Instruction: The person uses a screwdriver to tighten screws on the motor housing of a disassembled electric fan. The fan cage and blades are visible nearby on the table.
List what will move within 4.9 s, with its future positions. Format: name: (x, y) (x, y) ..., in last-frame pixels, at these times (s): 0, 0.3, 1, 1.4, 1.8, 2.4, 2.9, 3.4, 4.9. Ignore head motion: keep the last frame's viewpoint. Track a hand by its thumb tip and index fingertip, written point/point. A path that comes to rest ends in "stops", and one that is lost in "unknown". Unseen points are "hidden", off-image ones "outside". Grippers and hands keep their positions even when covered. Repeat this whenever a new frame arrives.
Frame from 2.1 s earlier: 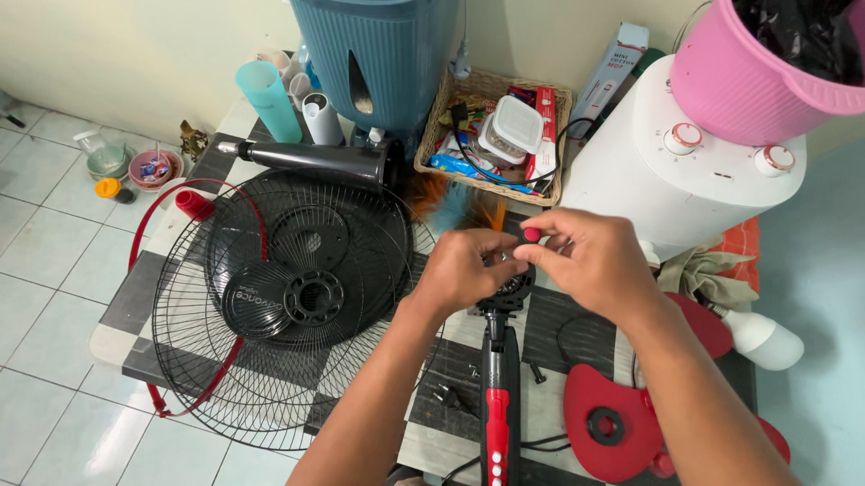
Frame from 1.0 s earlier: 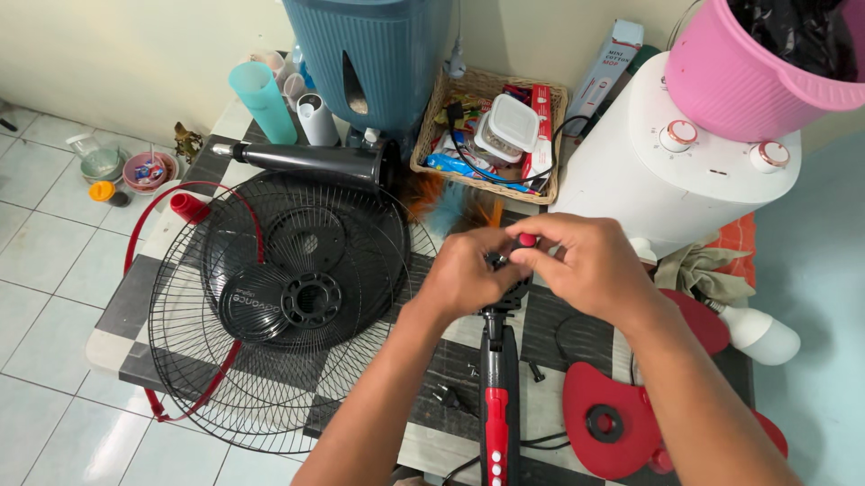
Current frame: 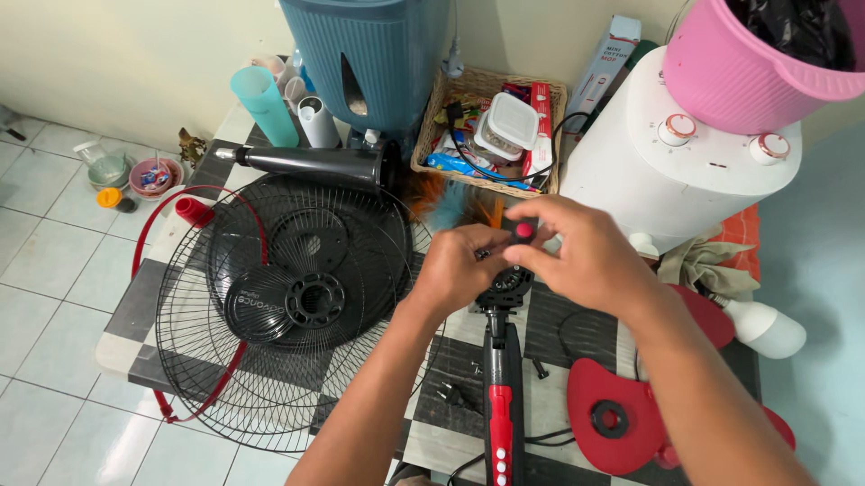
screwdriver with black and red handle: (523, 234) (521, 238) (521, 247) (525, 263) (521, 268) (526, 272) (535, 273) (519, 266) (545, 245)
left hand: (514, 260)/(510, 239) (488, 247)/(495, 234) (499, 268)/(498, 263) (501, 272)/(495, 266) (498, 271)/(501, 265) (497, 271)/(496, 265) (501, 270)/(497, 264) (499, 272)/(497, 266) (506, 265)/(499, 263)
right hand: (513, 255)/(513, 223) (511, 258)/(515, 234) (510, 266)/(510, 243) (507, 282)/(525, 259) (514, 284)/(502, 267) (514, 289)/(505, 270) (500, 282)/(501, 270) (507, 285)/(526, 268) (518, 254)/(532, 238)

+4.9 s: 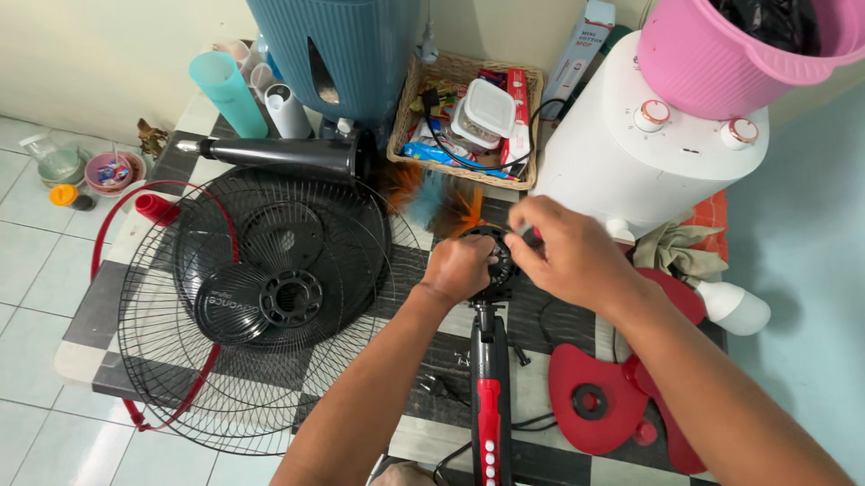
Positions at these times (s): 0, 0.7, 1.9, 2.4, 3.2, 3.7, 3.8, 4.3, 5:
screwdriver with black and red handle: (532, 238) (524, 241) hidden hidden hidden hidden hidden (522, 242) (555, 231)
right hand: (505, 247)/(518, 230) (499, 246)/(506, 227) (505, 247)/(525, 233) (508, 245)/(529, 237) (510, 263)/(504, 250) (507, 252)/(510, 228) (509, 259)/(501, 242) (504, 251)/(514, 236) (534, 235)/(541, 219)

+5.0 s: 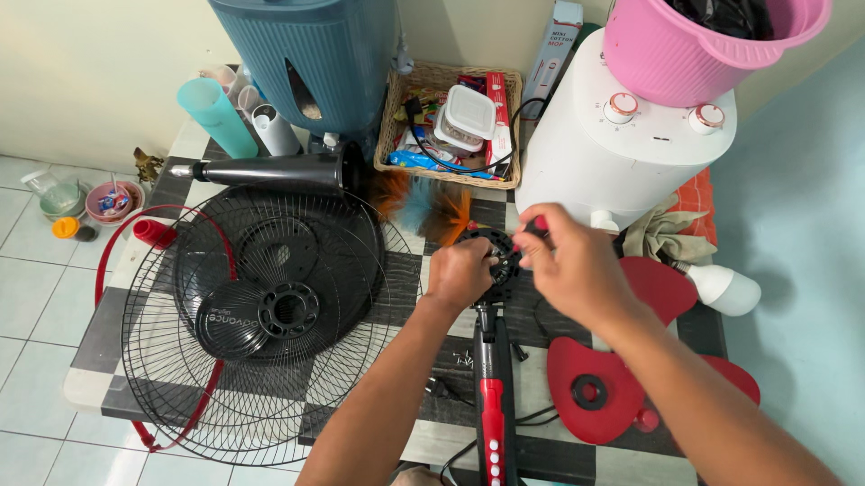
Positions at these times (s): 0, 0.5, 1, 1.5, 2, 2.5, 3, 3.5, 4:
screwdriver with black and red handle: (535, 229) (575, 239) (596, 352) (573, 385) (574, 378) (543, 323) (518, 278) (545, 288) (546, 281)
black fan motor housing with red and black column: (491, 327) (492, 328) (491, 331) (491, 331) (494, 328) (488, 316) (468, 326) stops
left hand: (491, 257)/(483, 258) (494, 260)/(491, 252) (442, 351)/(445, 346) (438, 423)/(421, 402) (479, 350)/(460, 334) (503, 320)/(449, 301) (485, 332)/(450, 316) (484, 327)/(437, 304) (490, 352)/(430, 328)
right hand: (515, 234)/(521, 218) (555, 229)/(564, 218) (544, 302)/(550, 295) (527, 338)/(531, 339) (533, 328)/(537, 329) (517, 300)/(508, 268) (508, 278)/(510, 273) (471, 259)/(476, 253) (483, 265)/(482, 252)

